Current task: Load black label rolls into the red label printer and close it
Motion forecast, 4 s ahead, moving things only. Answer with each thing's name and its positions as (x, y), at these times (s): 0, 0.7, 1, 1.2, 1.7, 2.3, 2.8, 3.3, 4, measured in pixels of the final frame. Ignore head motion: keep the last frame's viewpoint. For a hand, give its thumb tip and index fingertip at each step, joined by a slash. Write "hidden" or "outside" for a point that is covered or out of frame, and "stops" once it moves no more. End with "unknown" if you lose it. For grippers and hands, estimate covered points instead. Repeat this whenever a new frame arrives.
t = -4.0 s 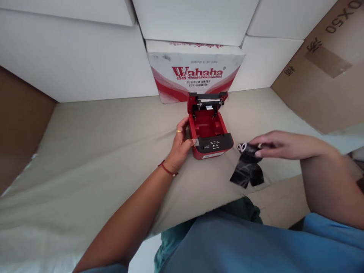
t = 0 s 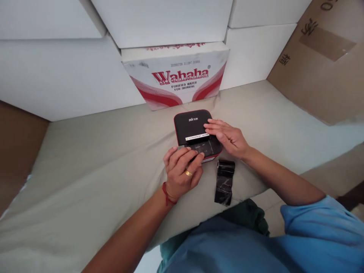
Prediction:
black label roll: hidden hidden (195, 148) (195, 148) (195, 148) (196, 138) (195, 139) (193, 136) (246, 167)
left hand: (197, 162)/(206, 155) (179, 147)/(184, 143) (181, 148)/(164, 121) (183, 150)/(166, 121) (184, 144)/(171, 123) (184, 145)/(177, 124) stops
right hand: (217, 134)/(202, 134) (215, 147)/(201, 144) (214, 172)/(203, 161) (214, 169)/(204, 161) (206, 165)/(201, 163) (200, 128)/(198, 126) (199, 128)/(198, 126) (201, 128)/(202, 124) (245, 138)/(244, 133)

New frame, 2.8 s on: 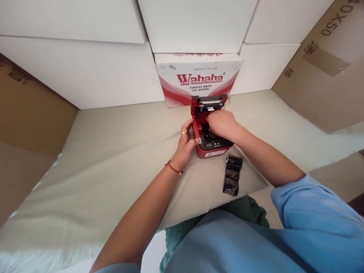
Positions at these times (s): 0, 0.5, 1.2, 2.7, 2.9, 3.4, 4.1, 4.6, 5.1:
black label roll: (209, 133) (209, 129) (256, 155) (256, 158) stops
black label roll: (233, 172) (233, 172) (233, 172) (209, 130) (210, 129) (208, 133) (216, 136) stops
left hand: (198, 139)/(192, 120) (198, 138)/(193, 120) (198, 139)/(193, 120) (199, 139)/(194, 120) (198, 140)/(194, 120) (199, 139)/(194, 120) (211, 153)/(224, 144) (210, 155)/(222, 143) (190, 139)/(200, 132)
right hand: (211, 125)/(210, 124) (213, 124)/(213, 121) (254, 135)/(252, 131) (212, 126)/(208, 122) (210, 126)/(208, 120) (219, 153)/(210, 140) (235, 99)/(227, 87) (231, 126)/(214, 127) (229, 133)/(214, 128)

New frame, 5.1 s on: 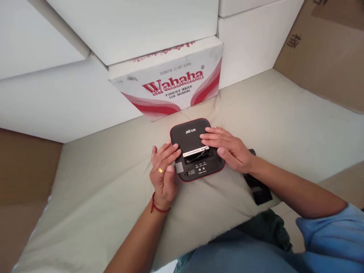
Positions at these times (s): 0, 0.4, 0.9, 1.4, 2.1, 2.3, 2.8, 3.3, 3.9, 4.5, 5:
black label roll: (258, 185) (258, 185) (258, 185) (258, 185) (258, 185) (258, 185) (250, 171) (212, 192) (194, 156) (176, 160) (193, 162)
black label roll: (197, 157) (197, 157) (197, 157) (197, 148) (235, 199) (226, 198) stops
left hand: (170, 166)/(181, 154) (179, 167)/(159, 136) (180, 165)/(168, 137) (181, 165)/(174, 138) (179, 164)/(174, 138) (179, 164)/(174, 138) (179, 164)/(174, 138) (180, 163)/(175, 138) (183, 162)/(176, 137) (180, 162)/(175, 137) (195, 178)/(199, 168)
right hand: (216, 151)/(199, 145) (220, 192)/(206, 172) (211, 162)/(205, 164) (194, 136)/(194, 139) (237, 190)/(233, 186) (232, 171)/(229, 171) (244, 157)/(238, 152) (222, 171)/(211, 163) (193, 138)/(193, 139) (198, 187)/(188, 177) (207, 191)/(190, 172)

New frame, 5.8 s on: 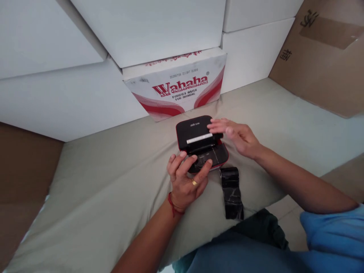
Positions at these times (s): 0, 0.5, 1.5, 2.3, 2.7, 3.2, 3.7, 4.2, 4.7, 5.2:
black label roll: (206, 156) (206, 156) (206, 156) (197, 145) (245, 155) (244, 183) stops
black label roll: (231, 189) (231, 189) (231, 189) (231, 189) (231, 189) (229, 188) (231, 188) (202, 147) (189, 157) (197, 153)
left hand: (200, 170)/(213, 164) (172, 161)/(187, 150) (188, 159)/(174, 134) (190, 158)/(179, 135) (189, 159)/(180, 134) (188, 159)/(180, 134) (190, 157)/(182, 134) (193, 154)/(182, 133) (193, 155)/(183, 133) (203, 173)/(198, 156)
right hand: (225, 131)/(208, 135) (224, 144)/(207, 142) (212, 136)/(205, 143) (202, 139)/(199, 133) (250, 142)/(251, 138) (233, 171)/(228, 171) (238, 182)/(226, 171) (203, 137)/(201, 136) (198, 154)/(193, 151) (217, 182)/(201, 163)

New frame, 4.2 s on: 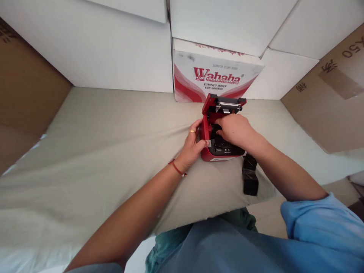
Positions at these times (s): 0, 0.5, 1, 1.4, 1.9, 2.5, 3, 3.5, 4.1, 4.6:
black label roll: (220, 136) (218, 139) (227, 137) (227, 137) (227, 137) (227, 137) (227, 137) (227, 137) (222, 130) (259, 173)
left hand: (209, 141)/(203, 119) (209, 142)/(204, 119) (219, 158)/(224, 141) (217, 157)/(234, 149) (216, 156)/(227, 143) (207, 140)/(212, 135) (205, 142)/(190, 112) (207, 142)/(196, 116) (207, 142)/(201, 118) (207, 142)/(201, 120)
right hand: (219, 129)/(216, 128) (220, 140)/(213, 137) (227, 170)/(218, 150) (250, 98)/(239, 86) (243, 135)/(228, 132) (247, 136)/(229, 131) (239, 169)/(230, 153) (235, 123)/(229, 133) (218, 130)/(214, 125) (253, 165)/(245, 163)

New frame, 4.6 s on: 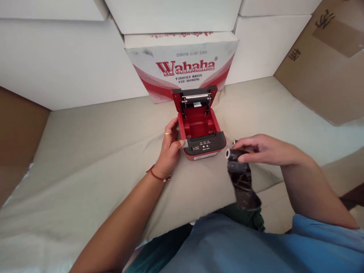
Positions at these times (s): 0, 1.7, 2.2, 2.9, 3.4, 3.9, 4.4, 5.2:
red label printer with black lid: (200, 130) (192, 146) (192, 146) (192, 146) (192, 146) (192, 146) (191, 144) (192, 150)
black label roll: (236, 144) (236, 157) (301, 185) (199, 152) (189, 150) (192, 148) stops
black label roll: (239, 168) (232, 192) stops
left hand: (184, 142)/(178, 119) (148, 157)/(158, 158) (170, 129)/(170, 136) (171, 130)/(173, 136) (164, 129)/(168, 132) (187, 178)/(197, 172) (191, 178)/(202, 179) (171, 177)/(182, 153)
right hand: (235, 160)/(230, 157) (238, 147)/(233, 145) (229, 154)/(222, 143) (193, 136)/(191, 136) (195, 180)/(188, 171) (207, 190)/(194, 175) (226, 102)/(207, 91) (215, 159)/(201, 146)

